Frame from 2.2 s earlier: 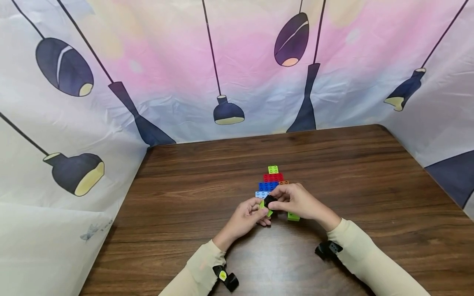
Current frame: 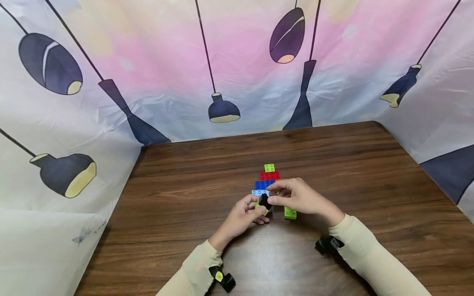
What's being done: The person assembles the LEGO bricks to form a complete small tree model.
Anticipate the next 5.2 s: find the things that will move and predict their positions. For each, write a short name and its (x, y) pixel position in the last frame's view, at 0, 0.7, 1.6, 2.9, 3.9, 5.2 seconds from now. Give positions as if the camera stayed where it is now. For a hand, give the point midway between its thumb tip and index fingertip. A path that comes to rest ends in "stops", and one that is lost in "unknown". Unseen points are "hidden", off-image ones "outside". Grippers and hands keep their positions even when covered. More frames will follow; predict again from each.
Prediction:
lime green square brick: (290, 212) (290, 212) (286, 215) (279, 196) (272, 193) (270, 197)
right hand: (263, 198) (283, 215) (281, 217) (273, 197) (267, 196) (264, 199)

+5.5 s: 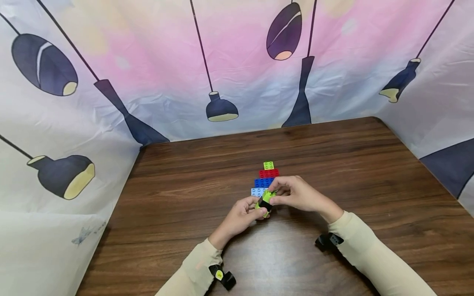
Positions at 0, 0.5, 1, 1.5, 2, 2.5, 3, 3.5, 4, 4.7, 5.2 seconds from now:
right hand: (264, 199) (263, 201) (265, 204) (262, 184) (261, 198) (262, 204) (262, 197) (259, 189) (258, 191) stops

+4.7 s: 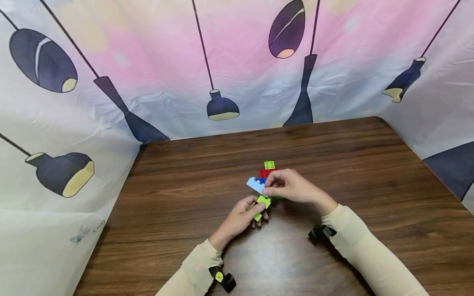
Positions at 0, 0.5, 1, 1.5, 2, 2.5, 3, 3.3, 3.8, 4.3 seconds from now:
right hand: (260, 193) (260, 193) (259, 192) (258, 193) (258, 194) (256, 194) (274, 191) (277, 199) (279, 207) (271, 197)

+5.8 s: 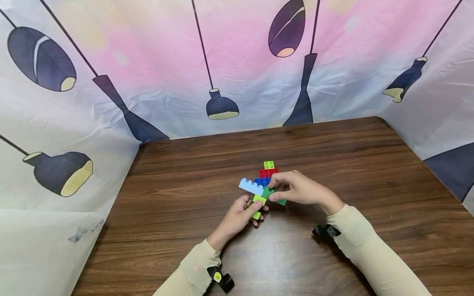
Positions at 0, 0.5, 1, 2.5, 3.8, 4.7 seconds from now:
dark green long brick: (275, 196) (273, 196) (272, 197) (270, 198) (271, 206) (272, 205)
right hand: (264, 197) (263, 198) (262, 198) (267, 189) (261, 188) (259, 182)

